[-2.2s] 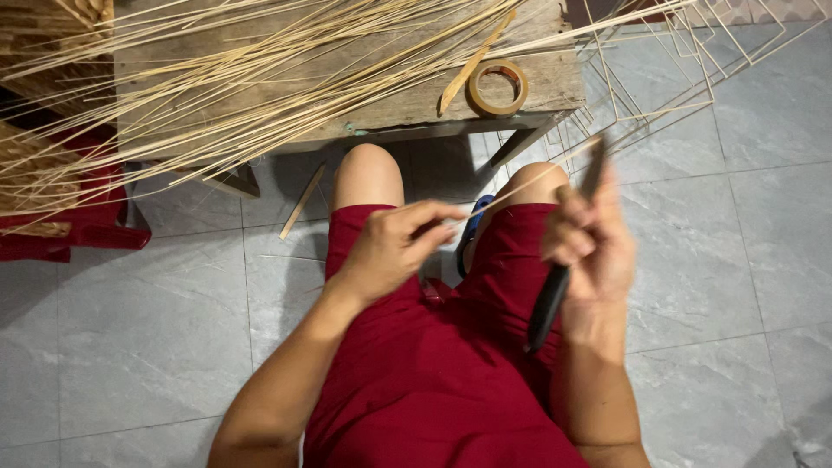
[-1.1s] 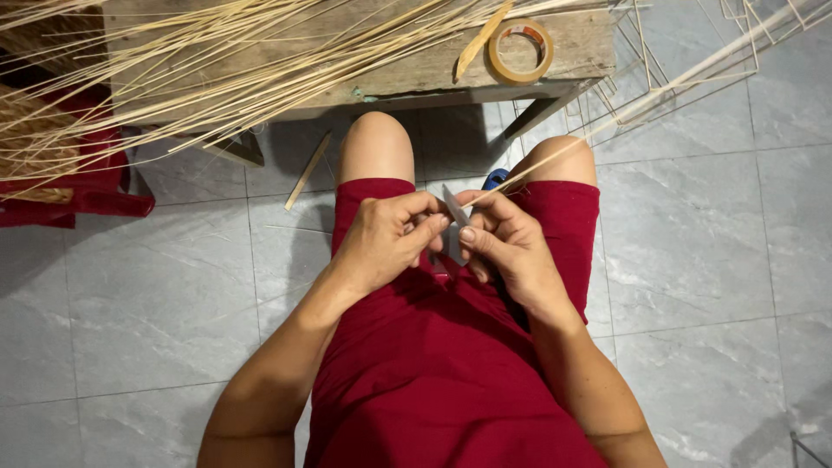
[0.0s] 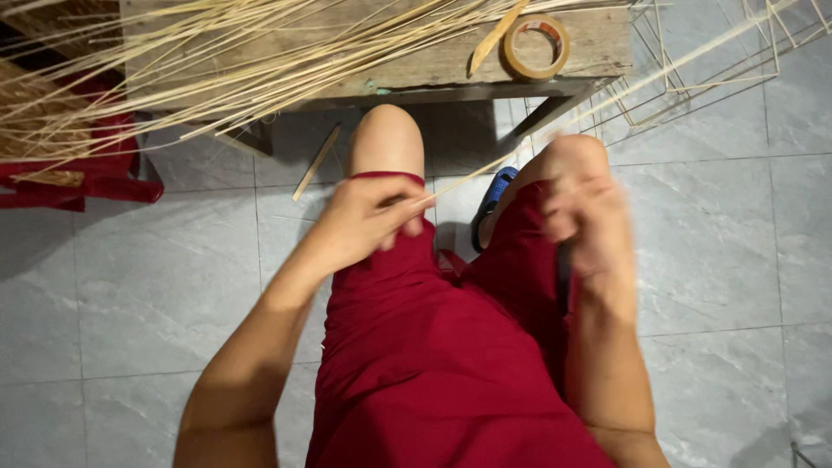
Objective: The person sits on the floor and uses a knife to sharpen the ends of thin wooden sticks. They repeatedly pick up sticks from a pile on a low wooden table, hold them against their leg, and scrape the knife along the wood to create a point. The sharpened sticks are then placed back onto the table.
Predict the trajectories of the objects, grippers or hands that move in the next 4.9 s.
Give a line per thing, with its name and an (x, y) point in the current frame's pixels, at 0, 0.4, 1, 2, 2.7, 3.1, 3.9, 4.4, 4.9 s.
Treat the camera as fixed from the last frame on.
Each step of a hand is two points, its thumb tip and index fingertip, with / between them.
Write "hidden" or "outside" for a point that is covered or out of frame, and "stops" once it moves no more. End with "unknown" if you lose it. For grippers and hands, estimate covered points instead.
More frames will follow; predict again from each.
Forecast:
black-handled knife: (562, 231) (613, 219) (547, 182) (517, 166) (510, 170) (516, 174) (573, 203) (698, 239) (693, 233)
thin pale bamboo stick: (474, 177) (520, 157) outside hidden hidden hidden hidden hidden hidden
long thin bamboo stick: hidden hidden hidden hidden hidden outside (493, 93) (513, 132) (334, 165)
left hand: (421, 203)/(430, 206) (427, 167)/(427, 163) outside (365, 26)/(359, 18) outside outside (501, 107)/(513, 92) (549, 160)/(559, 151) (391, 167)/(390, 162)
right hand: (562, 187)/(561, 141) (639, 165)/(632, 136) (551, 132)/(533, 118) (505, 125)/(489, 113) (497, 125)/(481, 114) (504, 130)/(487, 124) (613, 159)/(595, 115) (778, 230)/(773, 203) (760, 171)/(737, 173)

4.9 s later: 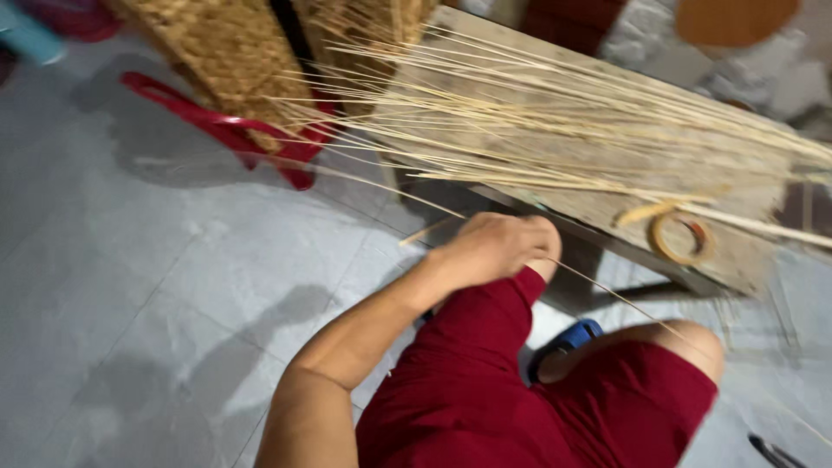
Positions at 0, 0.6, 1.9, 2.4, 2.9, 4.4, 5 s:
black-handled knife: (780, 454) (668, 378) (611, 351) (627, 351) (635, 363) (637, 369) (647, 372)
long thin bamboo stick: (501, 231) (567, 318) (503, 302) (511, 301) (502, 302) (490, 309) (527, 305)
left hand: (545, 254)/(545, 250) (566, 276)/(572, 268) (655, 317)/(655, 296) (636, 292)/(641, 286) (644, 293)/(658, 281) (650, 305)/(659, 295) (631, 303)/(634, 296)
right hand: outside (684, 344)/(656, 335) (603, 321)/(597, 325) (646, 322)/(612, 296) (680, 336)/(668, 289) (683, 334)/(663, 293) (684, 330)/(673, 294)

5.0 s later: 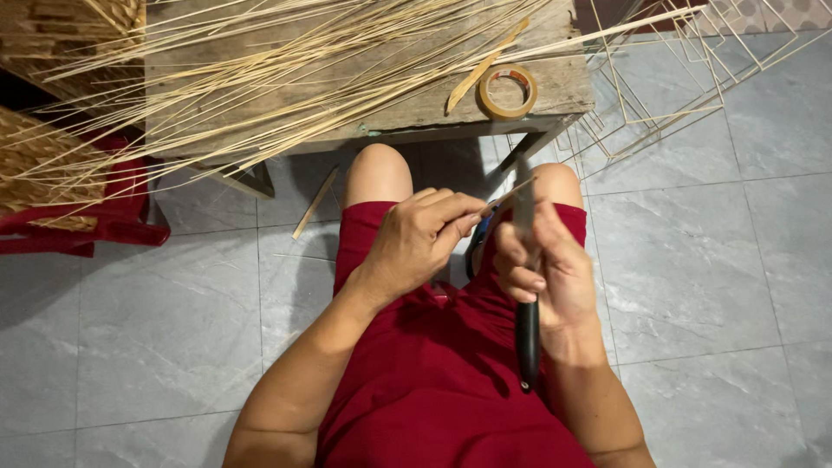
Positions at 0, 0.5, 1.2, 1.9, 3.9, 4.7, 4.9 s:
black-handled knife: (526, 276) (531, 273) (504, 277) (518, 264) hidden (477, 241) (478, 250)
long thin bamboo stick: (390, 277) (443, 234) (474, 203) (526, 170) (642, 22) (470, 163) (464, 179)
left hand: (481, 220)/(481, 210) (471, 226)/(483, 219) (463, 220)/(473, 211) (463, 219)/(476, 211) (406, 210)/(414, 191) (429, 222)/(442, 218) (430, 227)/(443, 227)
right hand: (539, 218)/(517, 186) (542, 211)/(523, 191) (507, 223)/(487, 203) (524, 207)/(508, 186) (783, 80)/(792, 6) (451, 218)/(463, 178) (457, 228)/(454, 189)

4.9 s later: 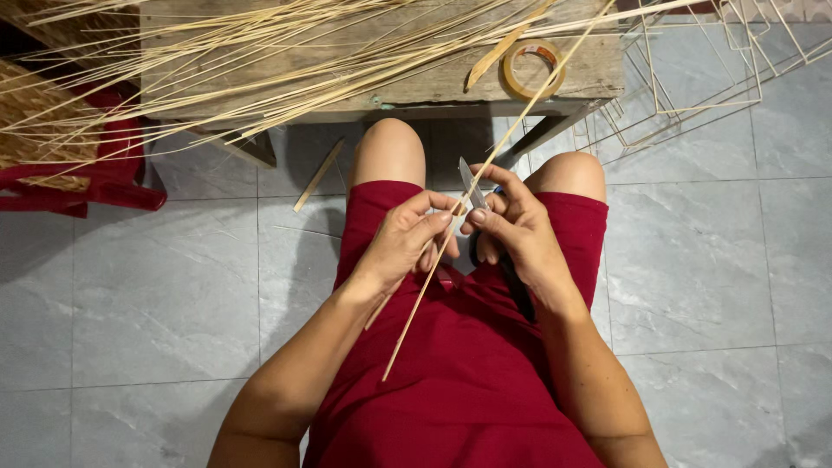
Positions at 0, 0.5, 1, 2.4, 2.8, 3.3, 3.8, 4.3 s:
black-handled knife: (497, 239) (498, 251) (507, 226) (497, 231) (501, 228) (523, 222) (500, 230) (529, 216)
long thin bamboo stick: (487, 162) (484, 198) (492, 187) (478, 189) (478, 196) (493, 193) (480, 196) (489, 198)
left hand: (446, 212)/(460, 212) (448, 238)/(460, 247) (442, 231)/(456, 239) (426, 242)/(441, 240) (427, 243)/(437, 259) (386, 275)/(397, 288) (435, 232)/(447, 251) (382, 277)/(390, 299)
right hand: (477, 215)/(476, 173) (481, 227)/(481, 198) (492, 192)/(494, 172) (477, 202)/(483, 181) (485, 200)/(489, 180) (509, 191)/(513, 175) (490, 198)/(493, 180) (524, 181)/(529, 169)

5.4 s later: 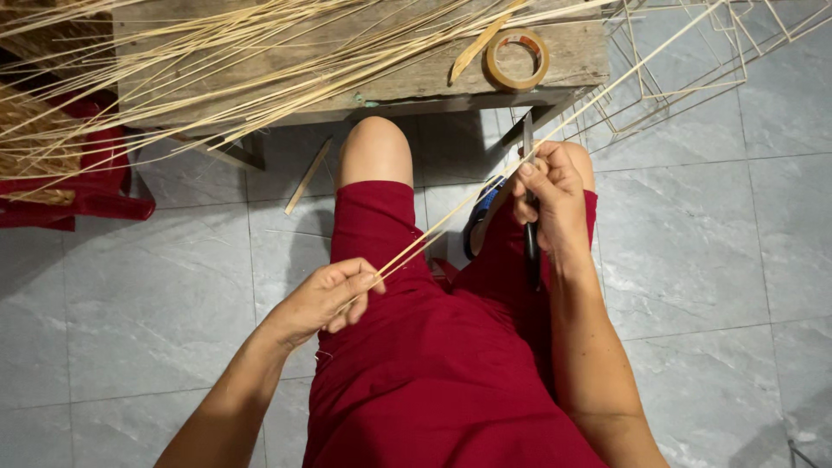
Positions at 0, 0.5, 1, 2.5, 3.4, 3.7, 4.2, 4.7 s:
black-handled knife: (530, 202) (493, 216) (550, 191) (518, 216) (560, 193) (607, 178) (617, 175) (607, 175)
long thin bamboo stick: (481, 190) (459, 194) (459, 209) (489, 203) (519, 188) (486, 193) (507, 169) (504, 172)
thin bamboo sliver: hidden hidden hidden (480, 200) (470, 185) (363, 182) (157, 84) outside
left hand: (374, 271)/(384, 290) (422, 229)/(431, 246) (363, 275)/(371, 295) (476, 210)/(478, 209) (451, 199)/(456, 186) (316, 210)/(319, 203) (106, 120)/(108, 109) (184, 9)/outside
right hand: (526, 165)/(530, 157) (485, 181)/(488, 170) (547, 150)/(551, 142) (518, 183)/(509, 180) (583, 149)/(567, 151) (653, 133)/(640, 132) (664, 133)/(656, 111) (644, 133)/(639, 112)

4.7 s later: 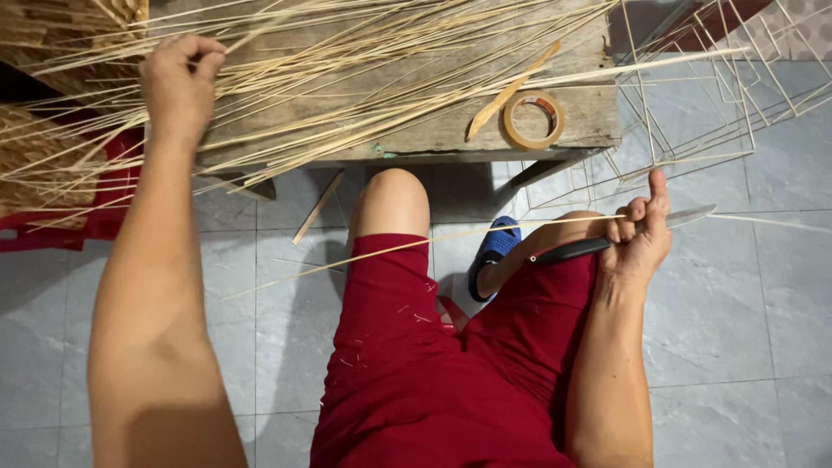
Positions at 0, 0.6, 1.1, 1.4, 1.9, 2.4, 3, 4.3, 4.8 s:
black-handled knife: (624, 235) (624, 233) (597, 244) (495, 293) (510, 294) (514, 296) (526, 375) (503, 382) (503, 382)
long thin bamboo stick: (520, 224) (542, 220) (393, 172) (456, 190) (531, 219) (551, 208) (580, 223) (577, 206) (582, 209)
left hand: (218, 60)/(219, 52) (353, 225)/(356, 206) (309, 254)/(326, 246) (452, 199)/(471, 181) (482, 205)/(498, 178) (512, 343)/(526, 327) (506, 297)/(509, 275) (498, 302)/(507, 279) (502, 307)/(508, 283)
right hand: (664, 200)/(659, 176) (673, 200)/(664, 177) (630, 201)/(621, 176) (471, 266)/(458, 243) (509, 249)/(488, 262) (524, 235)/(504, 253) (531, 350)/(525, 284) (489, 354)/(496, 295) (490, 361)/(499, 299)

